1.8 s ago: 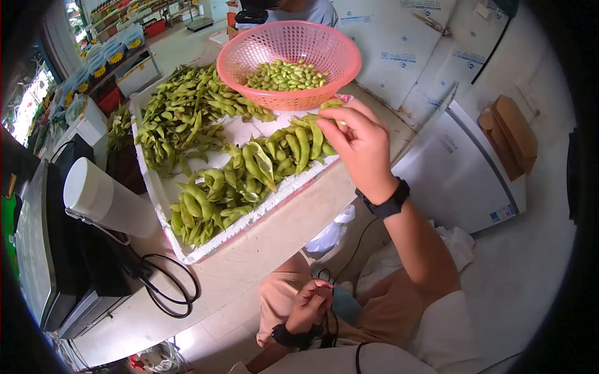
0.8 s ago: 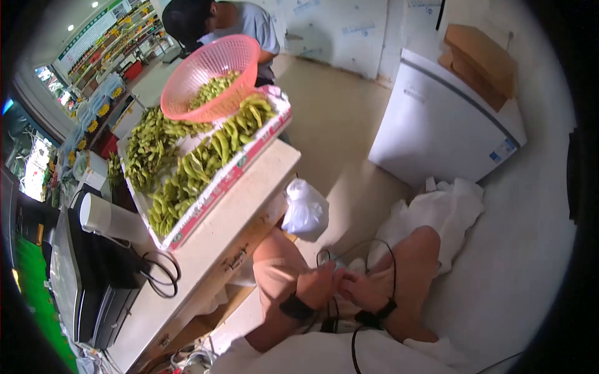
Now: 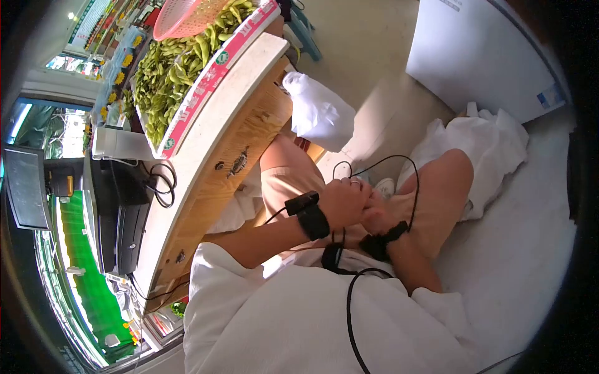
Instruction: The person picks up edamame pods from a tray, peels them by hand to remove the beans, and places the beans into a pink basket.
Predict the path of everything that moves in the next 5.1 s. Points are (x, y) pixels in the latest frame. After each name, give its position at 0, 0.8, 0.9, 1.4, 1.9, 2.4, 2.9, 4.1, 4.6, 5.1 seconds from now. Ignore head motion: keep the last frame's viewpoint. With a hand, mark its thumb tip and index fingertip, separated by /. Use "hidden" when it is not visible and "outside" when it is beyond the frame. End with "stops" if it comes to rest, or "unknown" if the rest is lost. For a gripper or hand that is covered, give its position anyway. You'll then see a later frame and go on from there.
green edamame pod: hidden hidden hidden hidden hidden hidden (351, 191) (343, 188) (334, 174) (334, 174)
left hand: (376, 212)/(358, 189) (351, 196)/(353, 185) (347, 192)/(349, 185) (353, 198)/(351, 197) (351, 208)/(353, 204) (356, 200)/(358, 195) (354, 195)/(355, 178) (330, 183)/(341, 181) (329, 185)/(330, 178) (329, 185)/(329, 178)
right hand: (348, 209)/(347, 193) (351, 191)/(348, 193) (352, 189)/(347, 190) (307, 235)/(309, 230) (304, 220)/(310, 219) (346, 192)/(346, 196) (361, 184)/(360, 189) (351, 177)/(355, 177) (340, 182)/(340, 177) (339, 182)/(337, 182)

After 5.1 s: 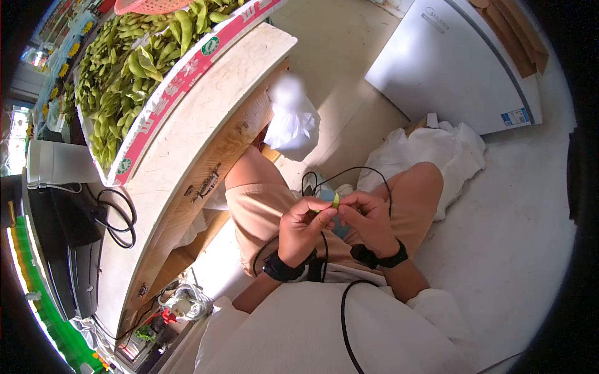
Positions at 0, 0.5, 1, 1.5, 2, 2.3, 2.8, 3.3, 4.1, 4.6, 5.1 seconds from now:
green edamame pod: (336, 200) (339, 201) (314, 187) (294, 186) (297, 210) (229, 218) (197, 220) (136, 23) hidden hidden hidden
green edamame pod: hidden hidden hidden hidden hidden hidden hidden hidden hidden (277, 219) (261, 217)
left hand: (331, 213)/(331, 205) (334, 214)/(333, 206) (299, 194)/(313, 191) (286, 197)/(296, 194) (282, 212)/(293, 214) (218, 221)/(231, 218) (191, 225)/(199, 218) (201, 258)/(209, 244) (248, 227)/(251, 199) (290, 240)/(267, 188) (259, 227)/(260, 216)
right hand: (341, 208)/(338, 208) (342, 202)/(345, 205) (320, 192)/(325, 193) (292, 196)/(306, 186) (307, 206)/(303, 205) (280, 198)/(256, 191) (197, 208)/(198, 205) (141, 20)/(147, 14) (274, 230)/(264, 214) (291, 226)/(296, 213) (281, 222)/(283, 213)

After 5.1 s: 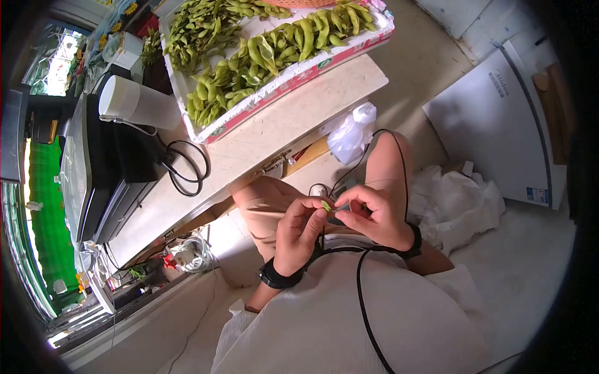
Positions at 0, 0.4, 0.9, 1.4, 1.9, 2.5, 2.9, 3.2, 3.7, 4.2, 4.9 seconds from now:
green edamame pod: (327, 207) (332, 206) (334, 204) (333, 204) (331, 203) (312, 9) hidden hidden hidden hidden hidden
left hand: (323, 213)/(325, 206) (324, 213)/(326, 205) (324, 211)/(328, 205) (324, 211)/(329, 202) (318, 209)/(324, 203) (308, 217)/(317, 210) (278, 219)/(287, 211) (264, 214)/(273, 209) (264, 223)/(272, 218) (255, 224)/(263, 219) (251, 224)/(257, 218)
right hand: (341, 215)/(344, 209) (338, 213)/(337, 211) (336, 209)/(340, 209) (337, 211)/(341, 210) (339, 208)/(339, 209) (318, 26)/(323, 25) (290, 12)/(295, 13) outside outside outside (198, 38)/(186, 21)

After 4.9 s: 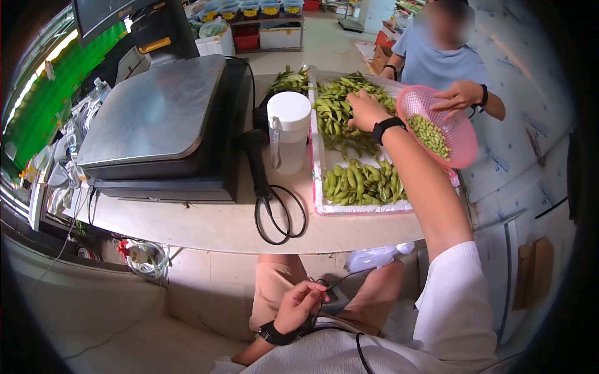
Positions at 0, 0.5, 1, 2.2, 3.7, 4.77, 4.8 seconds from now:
left hand: (316, 291)/(324, 288) (317, 288)/(325, 285) (316, 286)/(323, 285) (311, 283)/(317, 282) (329, 296)/(328, 271) (350, 327)/(353, 335) (358, 331)/(358, 339)
right hand: (351, 124)/(350, 101) (358, 118)/(354, 100) (363, 109)/(362, 98) (362, 100)/(360, 90) (374, 202)/(367, 199) (397, 336)/(393, 324) (400, 333)/(394, 322)

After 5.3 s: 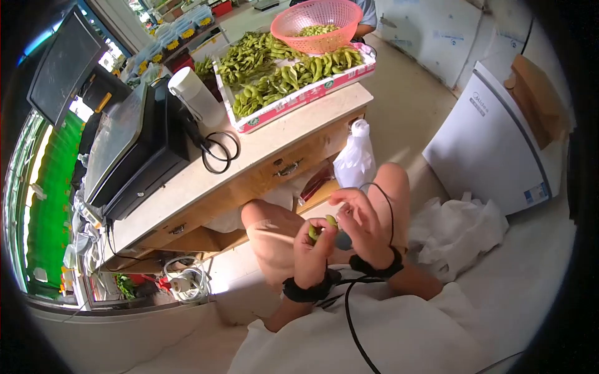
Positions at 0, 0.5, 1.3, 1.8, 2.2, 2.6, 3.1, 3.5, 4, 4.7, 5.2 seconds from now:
green edamame pod: (331, 221) (331, 225) (342, 232) (343, 230) (338, 232) (341, 234) (341, 229) (363, 151) (331, 42) hidden hidden
green edamame pod: (314, 233) (308, 238) (318, 241) (325, 242) (317, 240) (322, 241) (319, 238) (313, 220) (303, 220) (315, 224) (329, 230)
left hand: (332, 227)/(331, 226) (328, 233)/(326, 229) (337, 237)/(335, 238) (343, 235)/(337, 230) (331, 235)/(333, 237) (337, 236)/(339, 238) (333, 231)/(335, 233) (323, 214)/(328, 207) (311, 212)/(317, 208) (304, 212)/(319, 204) (320, 214)/(332, 206)
right hand: (341, 216)/(336, 196) (341, 228)/(337, 224) (347, 232)/(348, 234) (348, 229)/(350, 231) (344, 233)/(346, 230) (345, 234)/(348, 230) (348, 228)/(345, 228) (373, 145)/(369, 144) (339, 36)/(339, 36) (329, 163)/(325, 156) (330, 212)/(328, 214)

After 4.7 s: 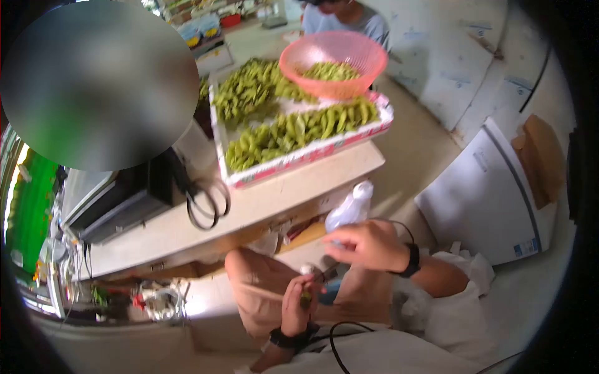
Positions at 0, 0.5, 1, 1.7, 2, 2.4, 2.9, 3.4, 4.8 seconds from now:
green edamame pod: (306, 297) (319, 302) (323, 297) (318, 284) (324, 287) (324, 284) (324, 284) (330, 284) (324, 286)
left hand: (296, 285)/(312, 275) (312, 287)/(325, 277) (318, 291)/(325, 290) (319, 292)/(316, 286) (321, 293)/(320, 289) (325, 294)/(320, 285) (319, 291)/(324, 287) (319, 293)/(319, 293) (317, 291)/(315, 288)
right hand: (332, 252)/(328, 241) (323, 288)/(320, 288) (333, 281)/(329, 283) (324, 292)/(323, 290) (327, 293)/(326, 291) (328, 286)/(330, 286) (327, 287)/(329, 289) (323, 292)/(326, 292) (335, 281)/(331, 282)

